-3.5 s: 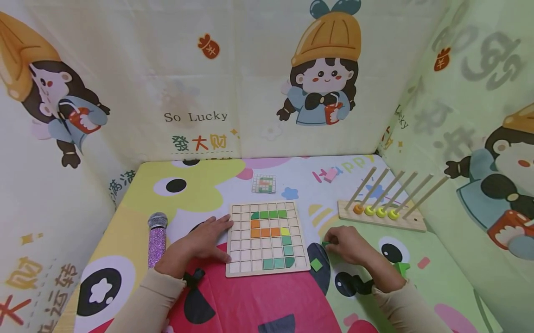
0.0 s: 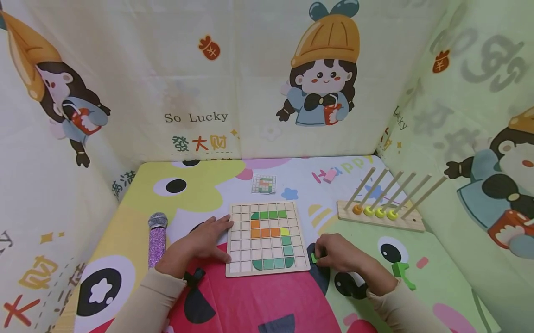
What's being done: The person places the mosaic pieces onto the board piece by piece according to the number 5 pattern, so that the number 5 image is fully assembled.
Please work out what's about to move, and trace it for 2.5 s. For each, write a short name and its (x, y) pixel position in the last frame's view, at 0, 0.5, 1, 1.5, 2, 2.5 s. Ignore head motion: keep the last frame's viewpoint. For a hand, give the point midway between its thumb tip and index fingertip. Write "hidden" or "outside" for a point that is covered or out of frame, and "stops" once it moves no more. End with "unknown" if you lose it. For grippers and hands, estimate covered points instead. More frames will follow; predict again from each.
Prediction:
bright green square mosaic tile: (314, 258) (316, 257) (314, 242) (281, 248) (257, 251) (255, 254)
right hand: (318, 265) (316, 262) (315, 245) (284, 250) (261, 252) (256, 255)

